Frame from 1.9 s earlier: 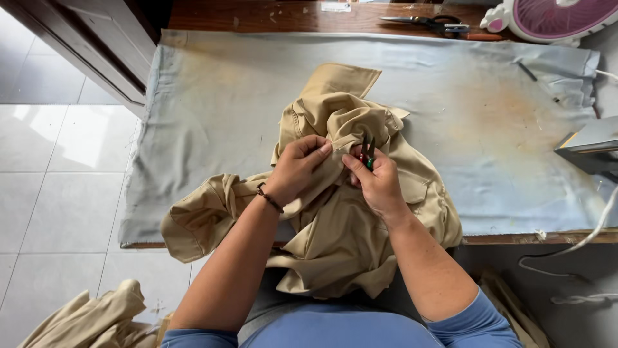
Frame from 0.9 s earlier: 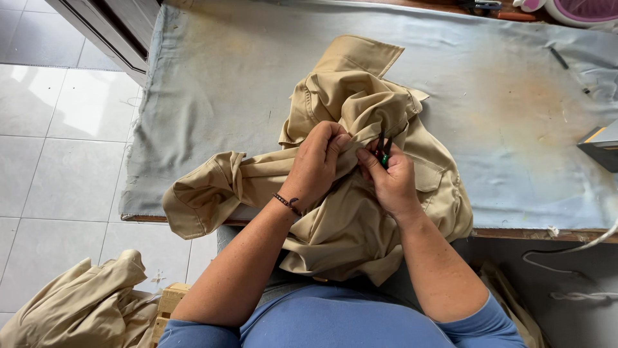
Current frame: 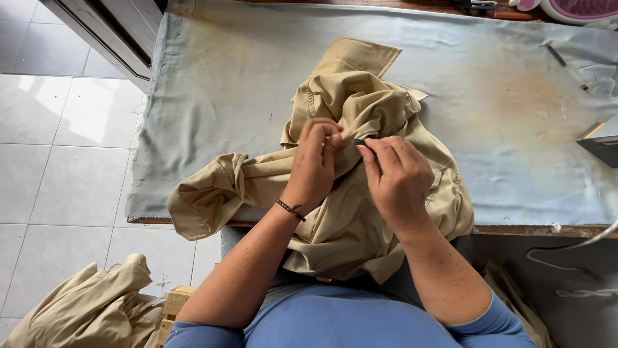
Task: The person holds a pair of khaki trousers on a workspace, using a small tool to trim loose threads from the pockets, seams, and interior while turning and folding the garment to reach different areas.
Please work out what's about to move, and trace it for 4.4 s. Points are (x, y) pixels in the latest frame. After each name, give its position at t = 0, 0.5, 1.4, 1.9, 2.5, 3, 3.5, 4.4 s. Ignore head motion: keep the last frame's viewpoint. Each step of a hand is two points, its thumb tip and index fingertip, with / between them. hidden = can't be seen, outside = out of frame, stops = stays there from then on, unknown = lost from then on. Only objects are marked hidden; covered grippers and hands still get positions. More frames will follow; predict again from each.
khaki work shirt: (348, 176) (350, 168) (341, 161) (321, 170) (320, 158) (327, 150) (317, 162) (321, 151)
small thread snips: (365, 144) (440, 153) (474, 160) (466, 144) (280, 157) (283, 169) (312, 115) (295, 153)
left hand: (337, 139)/(337, 145) (344, 163)/(320, 128) (246, 141)/(229, 124) (195, 146)/(188, 136) (273, 196)/(232, 155) (275, 193)/(240, 159) (275, 195)/(243, 158) (275, 216)/(274, 192)
right hand: (361, 151)/(370, 149) (417, 139)/(426, 136) (451, 157)/(462, 158) (455, 132)/(457, 134) (265, 161)/(272, 157) (291, 162)/(287, 159) (300, 117)/(307, 123) (283, 172)/(293, 150)

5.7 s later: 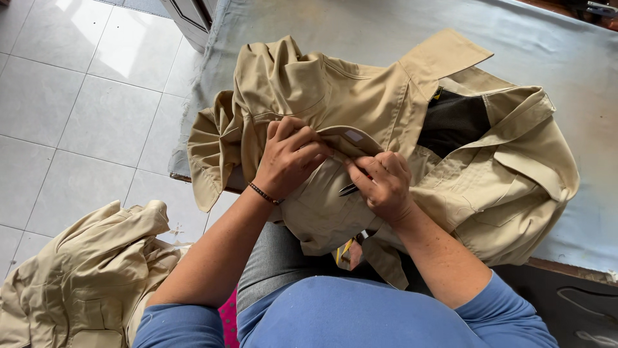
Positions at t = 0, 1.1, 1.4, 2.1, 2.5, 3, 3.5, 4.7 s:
small thread snips: (351, 189) (357, 182) (352, 187) (355, 183) (372, 156) (360, 157) (353, 171) (349, 202)
left hand: (331, 149)/(325, 161) (332, 166)/(326, 163) (325, 166)/(327, 170) (324, 164)/(322, 167) (334, 143)/(326, 139) (338, 156)/(331, 148) (323, 171)/(322, 166) (327, 172)/(320, 164)
right hand: (354, 173)/(346, 167) (347, 168)/(349, 169) (343, 174)/(347, 174) (346, 170)/(347, 170) (355, 152)/(357, 151) (352, 152)/(346, 150) (339, 172)/(339, 169) (341, 188)/(341, 183)

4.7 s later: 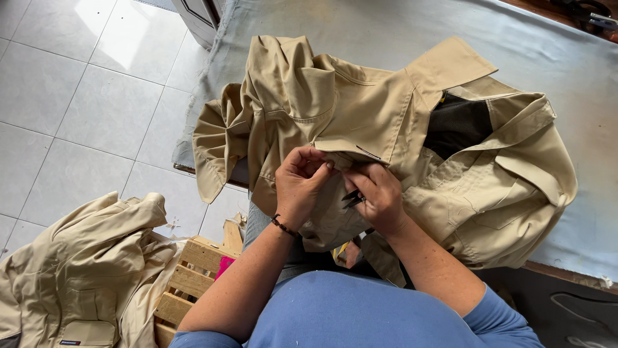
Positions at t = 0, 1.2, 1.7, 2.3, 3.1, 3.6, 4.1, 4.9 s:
small thread snips: (353, 198) (374, 175) (388, 153) (386, 154) (381, 157) (381, 156) (381, 156) (390, 160)
left hand: (332, 168)/(325, 160) (333, 146)/(333, 149) (351, 138)/(343, 132) (338, 134)/(330, 130) (349, 148)/(345, 144) (351, 146)/(348, 144) (354, 148)/(349, 145) (341, 146)/(333, 140)
right hand: (346, 184)/(346, 179) (364, 168)/(365, 163) (366, 145)/(365, 145) (362, 148)/(364, 145) (365, 152)/(366, 148) (363, 152)/(365, 149) (366, 156)/(367, 149) (378, 157)/(379, 150)

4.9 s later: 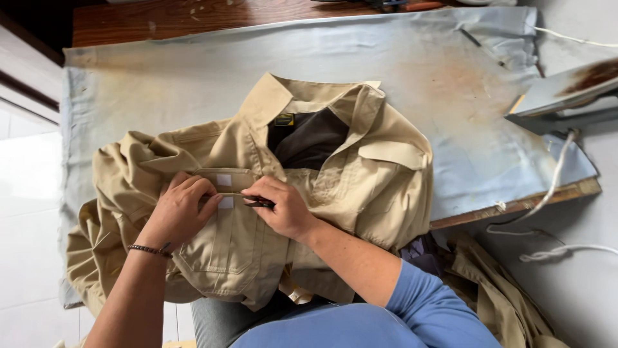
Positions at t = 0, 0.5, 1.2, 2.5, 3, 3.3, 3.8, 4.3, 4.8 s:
khaki work shirt: (266, 189) (260, 192) (265, 188) (254, 192) (256, 196) (254, 199) (263, 193) stops
small thread snips: (259, 202) (342, 162) (376, 175) (236, 191) (255, 176) (256, 186) (250, 188) (234, 198) (259, 190)
left hand: (221, 205)/(212, 203) (218, 199)/(214, 196) (336, 202)/(333, 196) (231, 284)/(219, 254) (236, 286)/(223, 257) (211, 226)/(214, 221) (223, 203)/(219, 207) (221, 200)/(218, 203) (237, 196)/(226, 199)
right hand: (247, 205)/(243, 199) (323, 162)/(322, 161) (353, 173)/(354, 173) (239, 199)/(236, 193) (238, 186)/(242, 185) (239, 207)/(243, 190) (239, 198)/(234, 184) (238, 208)/(238, 197) (255, 199)/(259, 190)

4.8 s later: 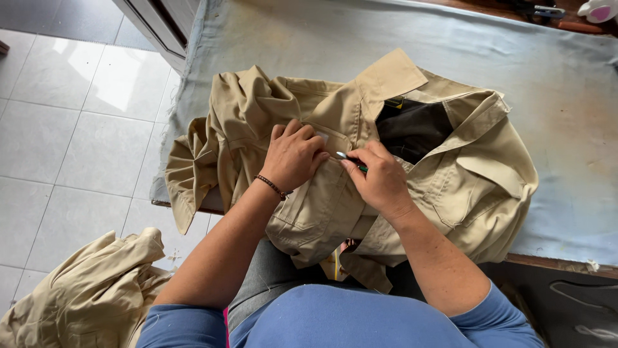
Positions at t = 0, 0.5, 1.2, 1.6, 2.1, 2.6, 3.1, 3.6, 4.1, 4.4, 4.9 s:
khaki work shirt: (355, 166) (354, 168) (356, 167) (360, 169) (364, 167) (370, 167) (359, 172) (361, 176) (351, 166) (347, 166) (341, 165)
small thread snips: (351, 160) (335, 157) (347, 173) (405, 191) (434, 194) (438, 195) (439, 197) (433, 198) (320, 181) (329, 181) (329, 184)
left hand: (329, 160)/(318, 158) (324, 150)/(314, 149) (297, 169)/(298, 153) (311, 162)/(307, 161) (298, 172)/(287, 168) (297, 172)/(296, 165) (311, 172)/(309, 163) (305, 172)/(302, 166) (300, 186)/(297, 185) (300, 188)/(295, 189) (297, 190)/(294, 192)
right hand: (345, 168)/(351, 161) (330, 166)/(334, 161) (336, 184)/(342, 164) (394, 186)/(395, 180) (437, 202)/(438, 192) (440, 202)/(442, 194) (427, 196)/(432, 191) (424, 190)/(428, 187) (315, 183)/(313, 179) (316, 188)/(321, 179) (310, 191)/(317, 181)

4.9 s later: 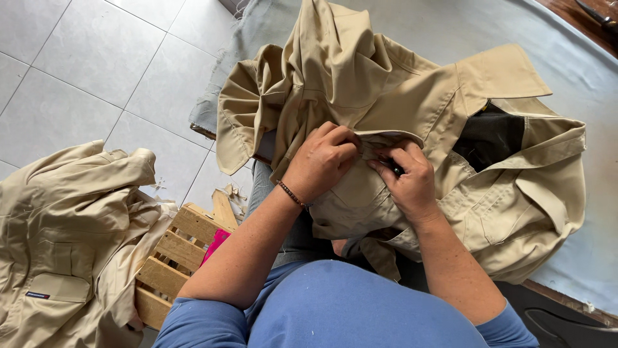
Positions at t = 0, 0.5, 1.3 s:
khaki work shirt: (413, 150) (415, 151) (457, 185)
small thread snips: (392, 165) (412, 178) (489, 243)
left hand: (354, 160)/(351, 161) (363, 158)/(357, 155) (404, 185)/(399, 184)
right hand: (369, 166)/(380, 157) (387, 170)/(394, 163) (469, 241)/(501, 229)

